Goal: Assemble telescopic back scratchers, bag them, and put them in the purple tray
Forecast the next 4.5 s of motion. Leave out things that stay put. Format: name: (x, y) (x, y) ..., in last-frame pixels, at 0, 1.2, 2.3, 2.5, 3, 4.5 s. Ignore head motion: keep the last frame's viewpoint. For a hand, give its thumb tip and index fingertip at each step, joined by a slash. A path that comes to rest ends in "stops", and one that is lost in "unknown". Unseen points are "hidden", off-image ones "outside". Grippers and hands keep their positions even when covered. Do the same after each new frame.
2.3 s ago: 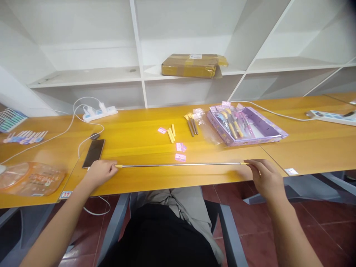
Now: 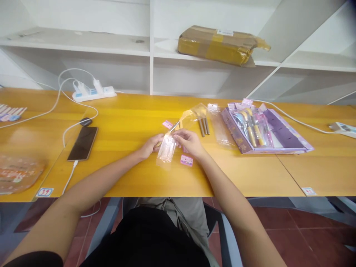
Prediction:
telescopic back scratcher with yellow claw: (176, 126) (171, 138) (162, 132) (160, 130) (160, 127) (159, 125)
clear plastic bag: (167, 150) (139, 114) (133, 112) (131, 114) (157, 118) (156, 119)
left hand: (167, 137)/(169, 146) (150, 121)/(149, 126) (150, 122)/(148, 125) (144, 118)/(143, 121) (169, 144)/(169, 142) (172, 150)/(169, 141)
right hand: (173, 136)/(173, 135) (175, 145)/(172, 151) (175, 142)/(171, 135) (178, 144)/(175, 136) (165, 158)/(166, 142) (170, 147)/(175, 146)

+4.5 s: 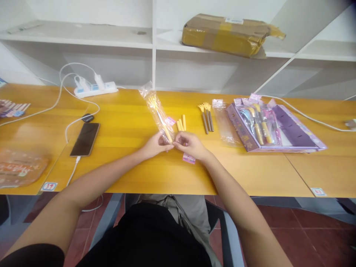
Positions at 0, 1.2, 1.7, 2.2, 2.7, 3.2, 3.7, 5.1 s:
telescopic back scratcher with yellow claw: (161, 121) (169, 124) (165, 151) (164, 162) (163, 173) (162, 175) (163, 179) (163, 181)
clear plastic bag: (159, 115) (168, 118) (165, 147) (164, 160) (164, 174) (164, 176) (164, 180) (164, 181)
pink label card: (189, 158) (189, 158) (189, 158) (190, 158) (187, 154) (184, 151) (173, 139) (172, 137)
left hand: (175, 147)/(171, 138) (176, 152)/(175, 142) (159, 124)/(160, 129) unknown
right hand: (172, 143)/(178, 143) (174, 144)/(176, 144) (171, 161)/(172, 158) (193, 163)/(194, 153) (187, 161)/(190, 153) (183, 155)/(187, 149) (172, 141)/(175, 140) (176, 137)/(175, 132)

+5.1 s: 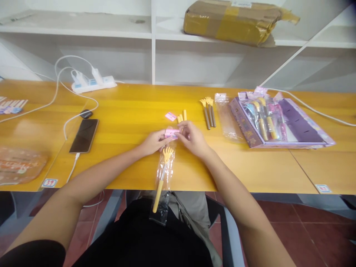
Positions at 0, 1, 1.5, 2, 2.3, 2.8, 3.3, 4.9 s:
telescopic back scratcher with yellow claw: (162, 178) (165, 177) (166, 177) (166, 176) (164, 174) (165, 175) (164, 176) (274, 74)
clear plastic bag: (164, 178) (167, 176) (167, 176) (167, 175) (166, 173) (166, 174) (165, 176) (275, 66)
pink label card: (172, 133) (173, 133) (173, 137) (174, 136) (172, 135) (171, 133) (173, 135) (284, 24)
left hand: (174, 139)/(175, 137) (175, 141)/(172, 127) (175, 144)/(176, 132) (175, 143)/(174, 127) (175, 141)/(172, 130) (174, 139)/(172, 134) (172, 137)/(171, 136) (157, 117)/(163, 123)
right hand: (176, 133)/(175, 128) (179, 128)/(181, 124) (179, 128)/(180, 126) (180, 126)/(180, 124) (178, 132)/(178, 132) (175, 138)/(175, 138) (171, 138)/(175, 133) (262, 98)/(255, 92)

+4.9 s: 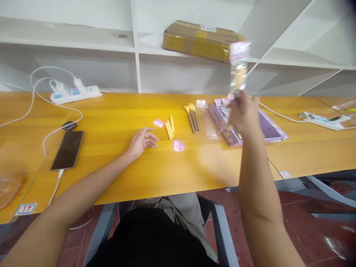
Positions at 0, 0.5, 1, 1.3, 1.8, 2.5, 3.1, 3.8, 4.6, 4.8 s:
telescopic back scratcher with yellow claw: (238, 88) (240, 108) (242, 121) stops
clear plastic bag: (238, 82) (240, 105) (241, 119) stops
pink label card: (240, 50) (234, 80) (231, 99) stops
telescopic back scratcher with yellow claw: (190, 119) (190, 119) (190, 119) (190, 119) (190, 119) (188, 114) (152, 127) (188, 126) (190, 130) (190, 130)
yellow handle sleeve: (172, 124) (172, 124) (172, 124) (172, 124) (177, 122) (184, 121) (156, 140) (156, 135) (158, 140) (158, 139)
left hand: (146, 126)/(152, 131) (149, 128)/(154, 133) (151, 131)/(156, 135) (154, 133)/(156, 136) (158, 142)/(157, 136) (159, 141)/(157, 137) (153, 133)/(153, 138) (156, 135)/(157, 139) (160, 140)/(160, 142) (160, 140)/(160, 142)

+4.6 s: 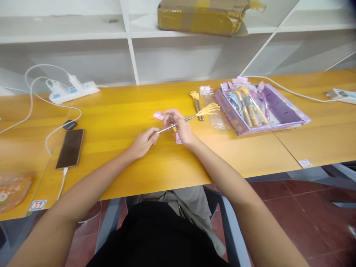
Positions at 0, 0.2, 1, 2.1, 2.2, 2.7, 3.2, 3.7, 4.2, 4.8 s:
telescopic back scratcher with yellow claw: (186, 120) (187, 120) (179, 124) (178, 126) (177, 126) (173, 129) (176, 124) (173, 125) (171, 126) (170, 127)
right hand: (174, 112)/(163, 116) (174, 113)/(161, 117) (175, 115)/(159, 123) (170, 118)/(158, 129) (169, 119)/(156, 130) (161, 124)/(149, 133) (198, 95)/(179, 108) (189, 100)/(174, 115) (187, 103)/(171, 117) (184, 106)/(167, 120)

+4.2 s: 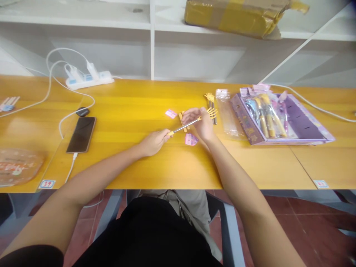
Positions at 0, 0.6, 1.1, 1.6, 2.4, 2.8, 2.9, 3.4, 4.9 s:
telescopic back scratcher with yellow claw: (190, 124) (189, 125) (189, 125) (188, 126) (186, 127) (186, 128) (186, 128) (185, 128) (186, 145)
yellow handle sleeve: (170, 134) (170, 134) (170, 134) (170, 135) (170, 135) (170, 135) (170, 135) (170, 135) (130, 142)
left hand: (170, 135)/(171, 138) (170, 135)/(171, 138) (170, 135)/(171, 139) (170, 136)/(171, 139) (170, 136)/(171, 139) (170, 136)/(171, 139) (170, 136)/(171, 140) (171, 136)/(171, 140) (133, 144)/(123, 144)
right hand: (206, 103)/(185, 115) (203, 105)/(181, 118) (202, 107)/(179, 120) (198, 108)/(178, 122) (196, 110)/(176, 125) (196, 112)/(175, 126) (195, 112)/(175, 127) (191, 114)/(174, 128) (247, 150)/(238, 147)

